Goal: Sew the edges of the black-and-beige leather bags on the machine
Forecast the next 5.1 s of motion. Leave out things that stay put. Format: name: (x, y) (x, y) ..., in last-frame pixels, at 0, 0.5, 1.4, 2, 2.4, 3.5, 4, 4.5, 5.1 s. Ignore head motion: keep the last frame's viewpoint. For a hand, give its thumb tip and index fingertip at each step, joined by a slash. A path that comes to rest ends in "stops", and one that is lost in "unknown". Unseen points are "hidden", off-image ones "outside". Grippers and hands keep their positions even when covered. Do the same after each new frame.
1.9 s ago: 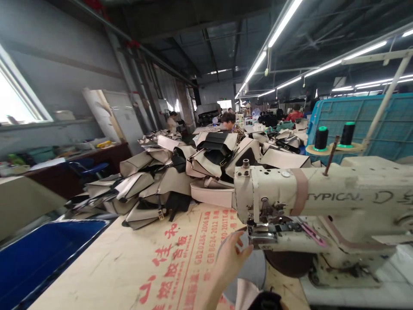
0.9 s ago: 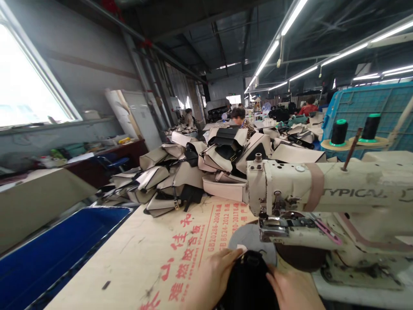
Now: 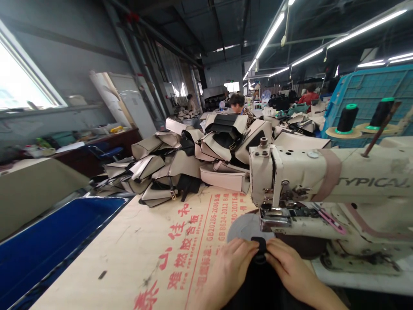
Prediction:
black-and-beige leather bag: (258, 282) (254, 278) (247, 286) (242, 246) (236, 246) (228, 244) (225, 249) stops
left hand: (253, 254)/(259, 250) (244, 257)/(255, 254) (234, 259)/(241, 253) unknown
right hand: (266, 256)/(267, 264) (264, 256)/(255, 247) (257, 251)/(251, 255) (264, 225)/(256, 230) (263, 221)/(256, 223) stops

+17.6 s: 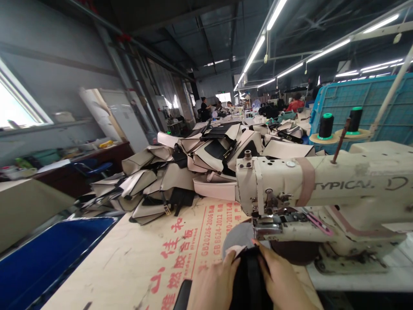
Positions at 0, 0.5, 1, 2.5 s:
black-and-beige leather bag: (240, 284) (236, 284) (246, 277) (246, 289)
left hand: (235, 264)/(238, 254) (245, 276)/(243, 250) (248, 249)/(246, 258) (236, 269)/(243, 246)
right hand: (264, 259)/(254, 240) (257, 258)/(248, 247) (259, 256)/(257, 260) (257, 249)/(252, 252)

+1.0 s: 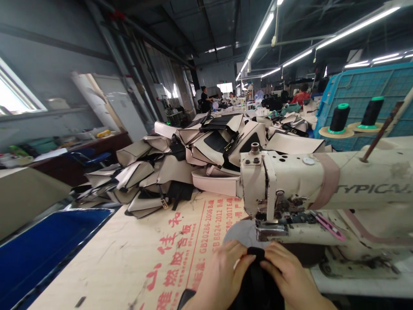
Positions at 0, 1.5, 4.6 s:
black-and-beige leather bag: (248, 287) (249, 301) (222, 241)
left hand: (251, 256)/(249, 265) (237, 277)/(245, 251) (244, 211)/(245, 215)
right hand: (263, 262)/(261, 266) (261, 254)/(255, 256) (259, 231)/(252, 234)

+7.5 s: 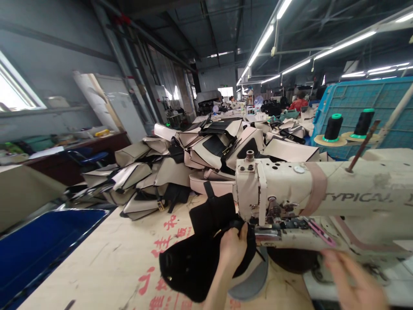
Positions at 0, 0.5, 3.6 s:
black-and-beige leather bag: (208, 254) (207, 252) (153, 284)
left hand: (244, 225)/(243, 238) (244, 224)/(244, 237) (200, 246)/(206, 257)
right hand: (306, 258)/(303, 250) (254, 231)/(249, 240) (244, 239)/(245, 227)

